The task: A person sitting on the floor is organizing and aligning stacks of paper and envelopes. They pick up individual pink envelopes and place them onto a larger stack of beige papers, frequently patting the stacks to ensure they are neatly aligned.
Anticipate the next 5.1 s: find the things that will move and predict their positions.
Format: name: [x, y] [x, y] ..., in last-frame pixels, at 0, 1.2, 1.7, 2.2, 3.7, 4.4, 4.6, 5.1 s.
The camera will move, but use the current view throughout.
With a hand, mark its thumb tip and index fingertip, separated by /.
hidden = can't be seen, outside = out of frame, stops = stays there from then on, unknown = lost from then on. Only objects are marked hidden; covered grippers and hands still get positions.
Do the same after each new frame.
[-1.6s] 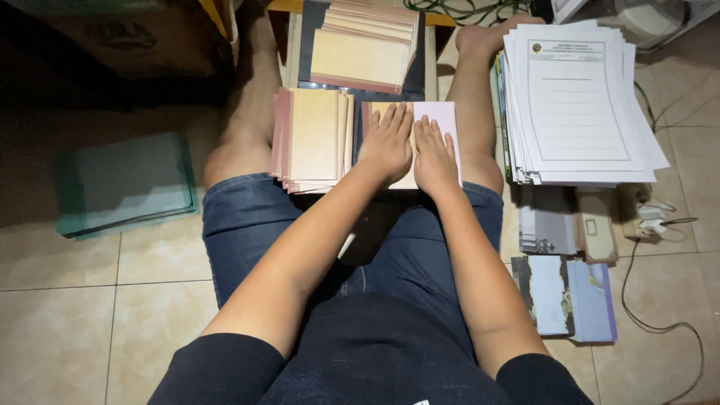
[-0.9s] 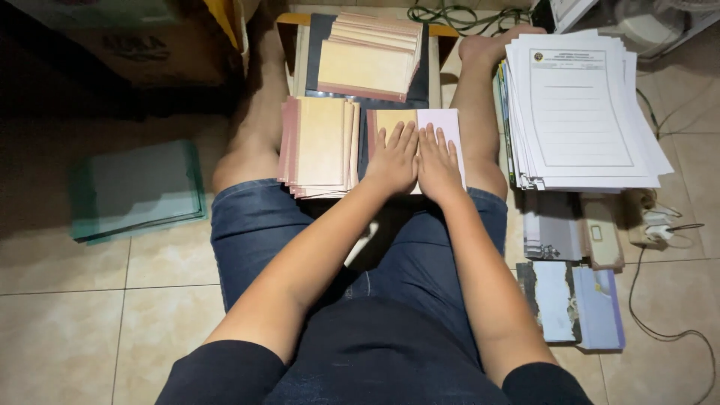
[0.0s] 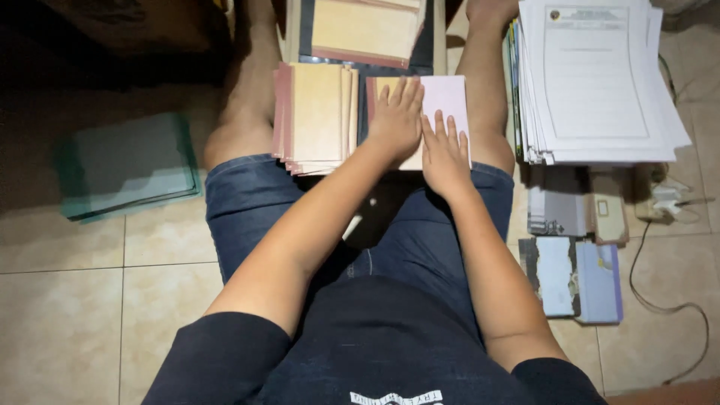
beige and pink folding card: [395, 123] [395, 127] [394, 124] [397, 137] [315, 119] stops
beige and pink folding card: hidden hidden hidden [437, 114] [417, 127] [402, 128] stops
stack of unfolded pink sheets: [446, 119] [446, 119] [446, 119] [446, 119] [441, 128] [426, 118] [424, 118] [434, 117]
left hand: [419, 117]/[420, 88] [417, 137]/[415, 106] [417, 140]/[422, 110] [408, 182]/[427, 159] [426, 142]/[421, 110] [425, 116]/[421, 108] stops
right hand: [428, 145]/[425, 119] [426, 116]/[422, 92] [433, 142]/[426, 118] [436, 146]/[432, 126] [450, 140]/[466, 137] [422, 155]/[424, 131] [414, 157]/[425, 134] [452, 154]/[444, 127]

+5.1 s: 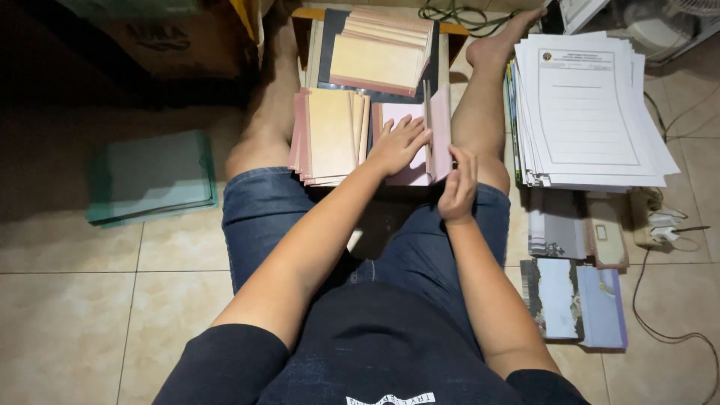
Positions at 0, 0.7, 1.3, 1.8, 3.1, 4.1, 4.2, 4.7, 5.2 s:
beige and pink folding card: [409, 143] [408, 144] [407, 143] [403, 142] [394, 142] stops
left hand: [430, 132]/[425, 129] [430, 136]/[421, 128] [428, 135]/[422, 128] [415, 122]/[403, 100] [415, 135]/[418, 109] [410, 143]/[407, 115] [410, 139]/[408, 111] [411, 131]/[413, 106] [416, 134]/[419, 111]
right hand: [455, 170]/[447, 144] [409, 197]/[412, 173] [409, 188]/[409, 168] [419, 168]/[419, 146] [427, 171]/[421, 143] [420, 153]/[417, 127] [424, 157]/[419, 131] stops

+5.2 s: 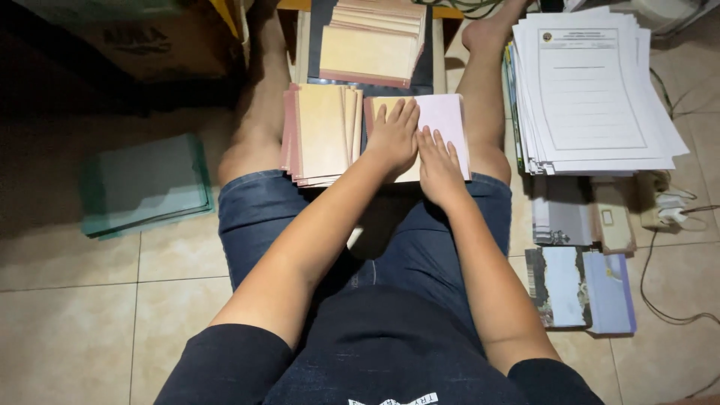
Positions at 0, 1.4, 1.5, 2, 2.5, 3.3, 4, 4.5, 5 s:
right hand: [427, 161]/[421, 134] [422, 164]/[419, 138] [421, 159]/[418, 134] [423, 166]/[416, 143] [425, 165]/[413, 138] [420, 145]/[414, 120] [422, 158]/[416, 131] [420, 147]/[410, 121] [415, 139]/[411, 113]

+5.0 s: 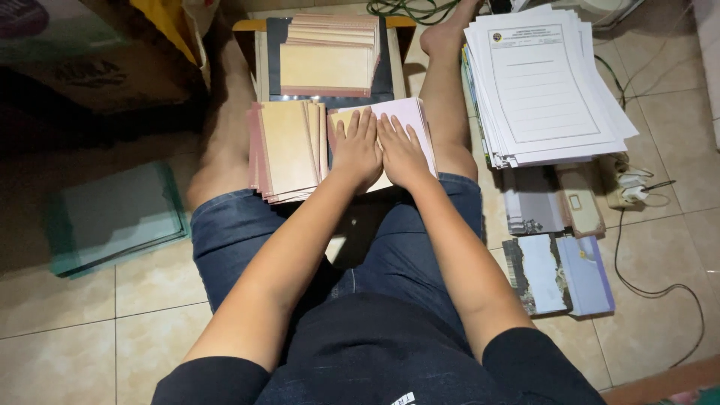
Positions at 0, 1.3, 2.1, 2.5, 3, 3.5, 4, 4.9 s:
right hand: [385, 146]/[378, 122] [395, 167]/[387, 145] [389, 147]/[381, 124] [393, 161]/[383, 139] [394, 161]/[383, 139] [394, 165]/[383, 144] [395, 163]/[377, 142] [393, 153]/[378, 129]

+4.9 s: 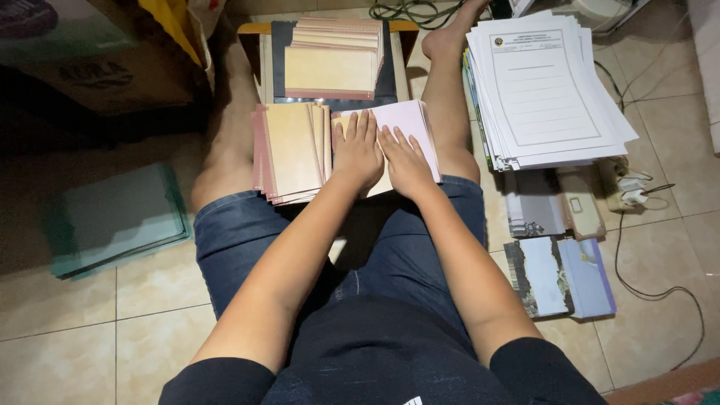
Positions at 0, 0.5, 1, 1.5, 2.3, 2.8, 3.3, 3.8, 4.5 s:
beige and pink folding card: [362, 155] [363, 157] [363, 159] [363, 158] [363, 155] [364, 158] [372, 172] [308, 144] [294, 147]
left hand: [376, 145]/[372, 118] [374, 147]/[370, 119] [378, 150]/[372, 123] [376, 152]/[370, 124] [381, 161]/[373, 134] [383, 170]/[385, 143] [383, 206]/[402, 184] [310, 191]/[316, 167] [399, 181]/[389, 151]
right hand: [394, 157]/[380, 133] [392, 151]/[379, 127] [395, 164]/[383, 141] [395, 162]/[382, 140] [390, 148]/[378, 126] [398, 172]/[388, 150] [402, 169]/[400, 156] [405, 167]/[404, 154] [424, 161]/[439, 151]

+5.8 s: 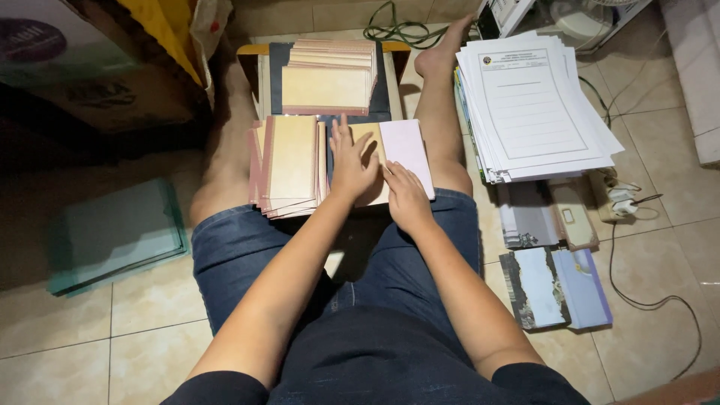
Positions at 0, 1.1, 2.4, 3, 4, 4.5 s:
left hand: [376, 154]/[372, 136] [375, 161]/[375, 136] [376, 157]/[377, 133] [375, 164]/[370, 137] [379, 174]/[378, 146] [397, 213]/[395, 176]
right hand: [392, 186]/[382, 170] [389, 174]/[381, 149] [393, 196]/[386, 170] [394, 188]/[380, 162] [391, 158]/[384, 136] [405, 185]/[397, 174]

